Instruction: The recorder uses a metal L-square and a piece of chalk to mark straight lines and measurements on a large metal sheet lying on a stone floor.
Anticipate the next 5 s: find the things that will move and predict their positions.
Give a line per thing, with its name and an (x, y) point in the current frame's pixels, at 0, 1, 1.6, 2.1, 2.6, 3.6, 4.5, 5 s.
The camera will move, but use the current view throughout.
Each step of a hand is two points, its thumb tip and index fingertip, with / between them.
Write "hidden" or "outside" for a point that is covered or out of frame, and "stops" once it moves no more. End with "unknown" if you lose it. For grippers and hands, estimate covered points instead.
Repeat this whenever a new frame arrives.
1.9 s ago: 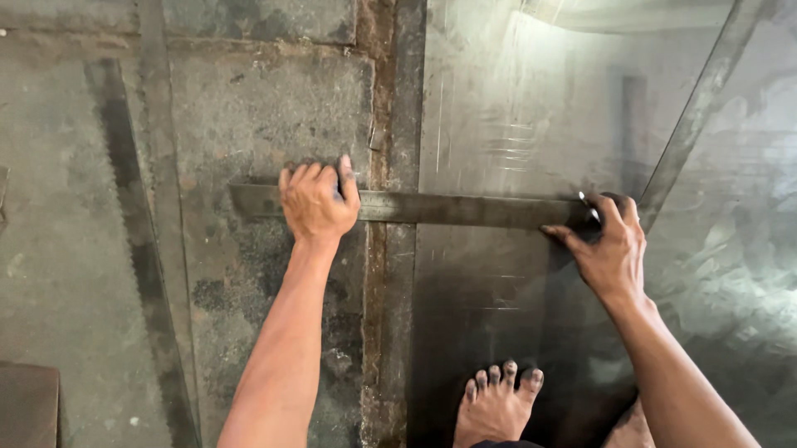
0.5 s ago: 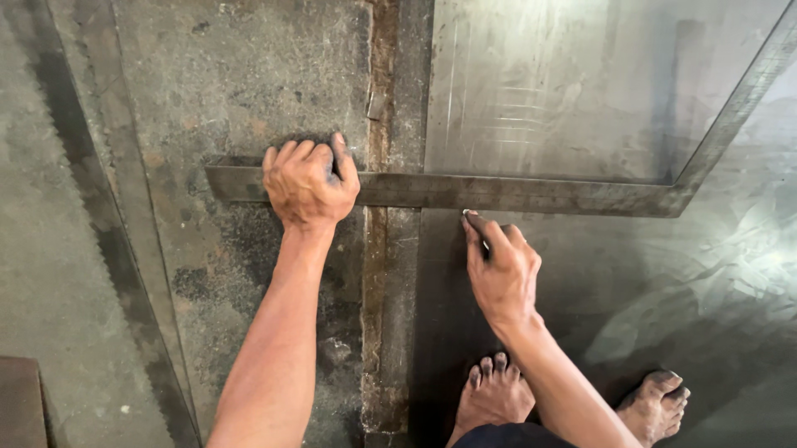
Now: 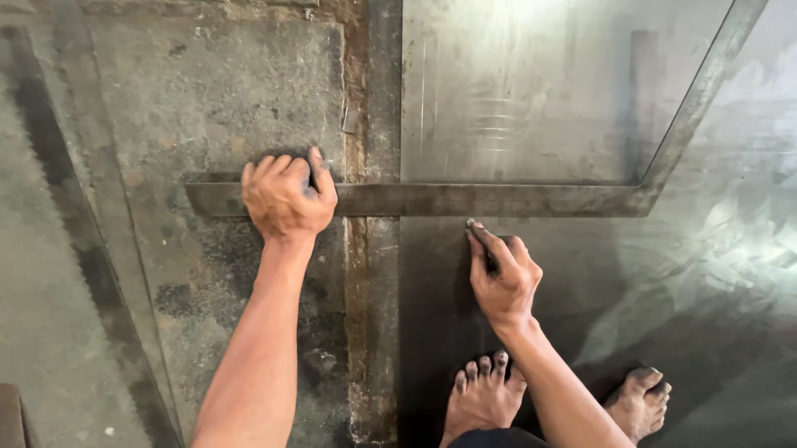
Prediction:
metal L-square: (471, 200) (464, 213) (447, 205) (278, 262) (289, 269) (270, 255) (268, 258) (258, 236)
small piece of chalk: (472, 225) (481, 235) (533, 235) (405, 259) hidden hidden (472, 212) hidden
left hand: (315, 154)/(307, 182) (300, 165)/(290, 193) (296, 163)/(286, 181) (205, 265)/(170, 234) (261, 289)/(238, 253) (436, 200)/(448, 128) (423, 214)/(421, 142) (244, 258)/(220, 215)
right hand: (476, 238)/(481, 226) (484, 245)/(486, 233) (519, 255)/(530, 241) (403, 282)/(413, 246) (409, 284)/(417, 249) (425, 274)/(427, 237) (460, 240)/(469, 214) (385, 249)/(389, 212)

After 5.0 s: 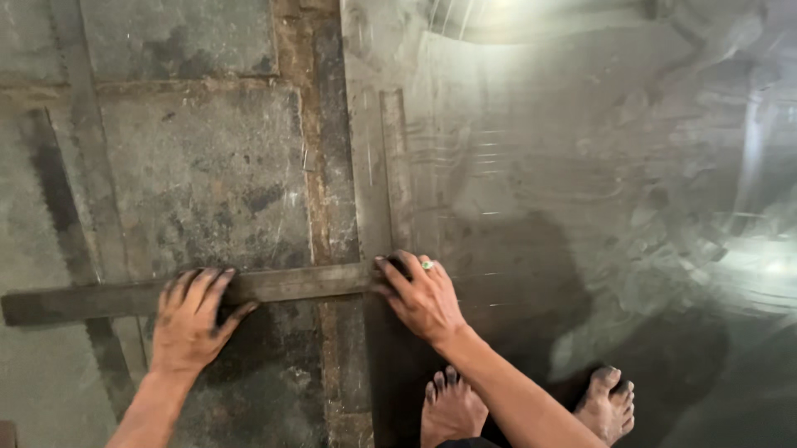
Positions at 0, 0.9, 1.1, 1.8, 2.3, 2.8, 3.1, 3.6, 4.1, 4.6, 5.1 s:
metal L-square: (261, 287) (277, 303) (277, 297) (257, 309) (257, 299) (254, 280) (254, 286) (252, 300) (250, 298) (235, 281) (231, 299)
small piece of chalk: hidden hidden hidden (417, 231) (417, 257) hidden hidden hidden hidden hidden (402, 180)
left hand: (249, 310)/(227, 270) (261, 322)/(236, 290) (267, 318)/(238, 276) (390, 252)/(394, 170) (394, 245)/(392, 167) (240, 297)/(212, 258) (243, 303)/(216, 270) (246, 321)/(217, 287) (246, 318)/(216, 281) (381, 242)/(372, 158) (367, 250)/(370, 167)
right hand: (379, 291)/(380, 256) (387, 308)/(390, 275) (384, 306)/(388, 273) (427, 265)/(427, 230) (423, 269)/(423, 236) (354, 287)/(357, 252) (365, 295)/(368, 260) (370, 309)/(370, 275) (367, 303)/(368, 270) (364, 288)/(365, 254) (405, 201)/(414, 180)

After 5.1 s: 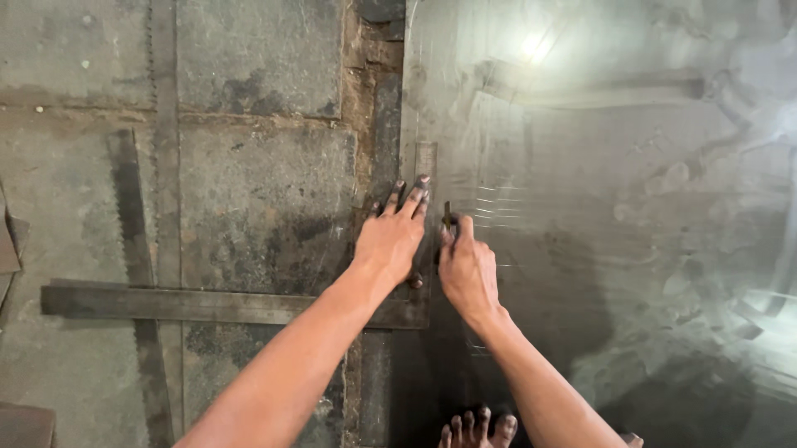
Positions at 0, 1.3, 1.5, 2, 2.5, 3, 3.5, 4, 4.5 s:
metal L-square: (276, 309) (266, 292) (324, 294) (519, 300) (518, 306) (519, 283) (489, 297) (482, 295) (520, 270)
small piece of chalk: (447, 213) (422, 299) hidden hidden hidden hidden (481, 277) (478, 277) (553, 260)
left hand: (406, 275)/(418, 197) (171, 305)/(191, 270) (234, 321)/(248, 268) (347, 311)/(332, 274) (352, 316)/(337, 278) (375, 296)/(351, 243) (443, 296)/(374, 222) (439, 294)/(371, 222) (423, 289)/(379, 229)
right hand: (448, 232)/(458, 214) (435, 318)/(440, 293) (422, 325)/(427, 279) (569, 321)/(587, 292) (572, 324)/(592, 297) (567, 296)/(568, 265) (495, 285)/(487, 273) (491, 295)/(481, 277) (544, 293)/(557, 257)

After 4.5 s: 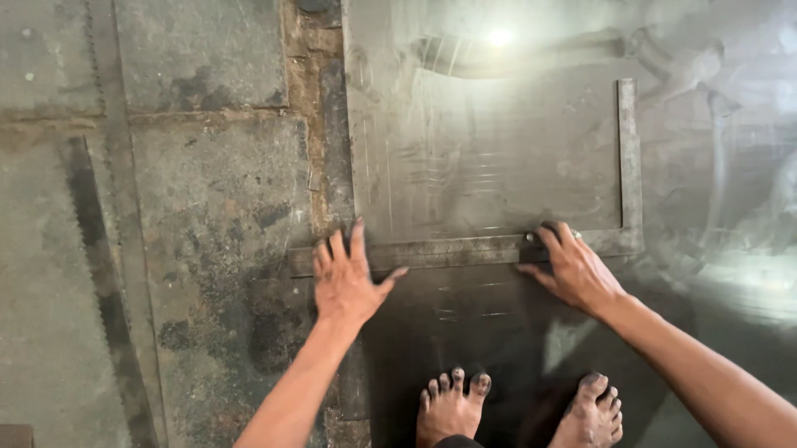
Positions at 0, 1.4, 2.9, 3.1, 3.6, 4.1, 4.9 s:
metal L-square: (498, 250) (455, 252) (487, 201) (492, 199) (497, 224) (488, 233) (494, 226)
small piece of chalk: (529, 238) hidden (688, 288) (570, 307) (452, 253) (471, 269) (468, 267)
left hand: (406, 279)/(357, 223) (328, 231)/(298, 256) (339, 162)/(331, 184) (347, 161)/(337, 188) (340, 189)/(330, 212) (338, 203)/(328, 228) (336, 194)/(325, 219)
right hand: (524, 270)/(533, 234) (552, 253)/(571, 216) (642, 263)/(638, 233) (591, 326)/(573, 300) (456, 265)/(461, 253) (456, 293)/(458, 282) (463, 294)/(469, 283)

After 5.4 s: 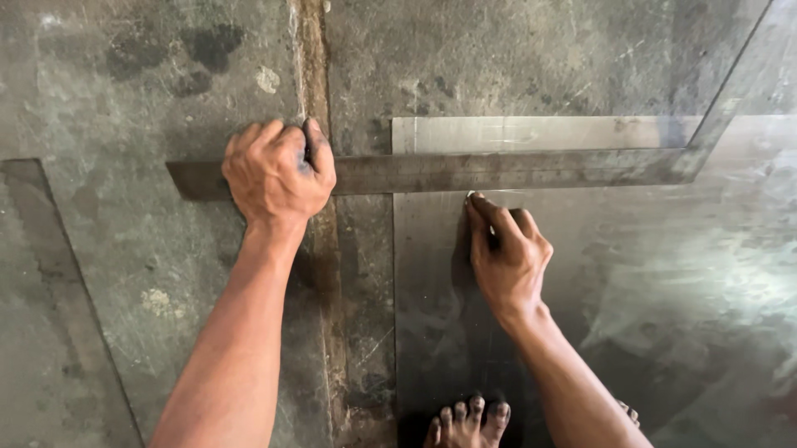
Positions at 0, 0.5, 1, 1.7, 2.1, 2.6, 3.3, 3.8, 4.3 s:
metal L-square: (498, 171) (486, 173) (486, 176) (484, 167) (480, 138) (484, 171) (496, 194) stops
small piece of chalk: (472, 197) (493, 198) (485, 204) (494, 192) (561, 147) (586, 157) (447, 220) (445, 246) (449, 219)
left hand: (312, 122)/(298, 155) (301, 126)/(287, 160) (291, 131)/(279, 161) (290, 120)/(276, 152) (311, 96)/(297, 126) (329, 127)/(318, 153) (332, 153)/(319, 179) (330, 152)/(316, 180) (327, 157)/(314, 184)
right hand: (475, 208)/(477, 195) (497, 212)/(499, 196) (495, 228)/(492, 220) (504, 207)/(504, 193) (517, 191)/(554, 155) (550, 182)/(589, 141) (451, 230)/(453, 217) (443, 258)/(449, 245) (455, 232)/(457, 220)

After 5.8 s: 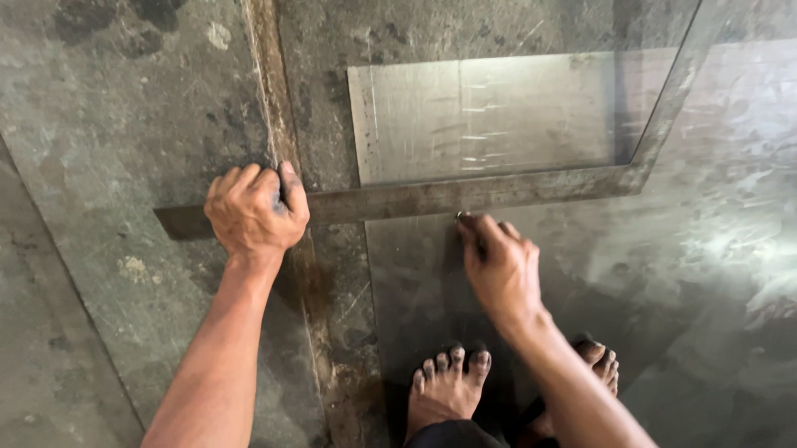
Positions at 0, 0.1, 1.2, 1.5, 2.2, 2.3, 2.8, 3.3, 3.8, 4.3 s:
metal L-square: (461, 195) (455, 200) (438, 197) (298, 266) (274, 277) (274, 277) (264, 270) (248, 268) (253, 288) (242, 250)
small piece of chalk: (461, 215) (469, 212) (535, 183) (430, 262) (401, 272) (401, 270) (399, 260) (458, 153) (441, 132) (422, 182)
left hand: (286, 168)/(273, 199) (286, 175)/(272, 207) (277, 180)/(264, 202) (164, 254)/(139, 242) (237, 306)/(198, 270) (237, 306)/(197, 271) (236, 299)/(198, 262) (392, 206)/(381, 141) (413, 227)/(409, 120) (259, 254)/(220, 211)
right hand: (466, 227)/(466, 217) (460, 269)/(462, 259) (500, 243)/(529, 195) (433, 277)/(444, 239) (402, 283)/(407, 246) (401, 284)/(408, 247) (398, 274)/(406, 238) (466, 190)/(464, 157) (434, 167)/(439, 122) (417, 207)/(414, 184)

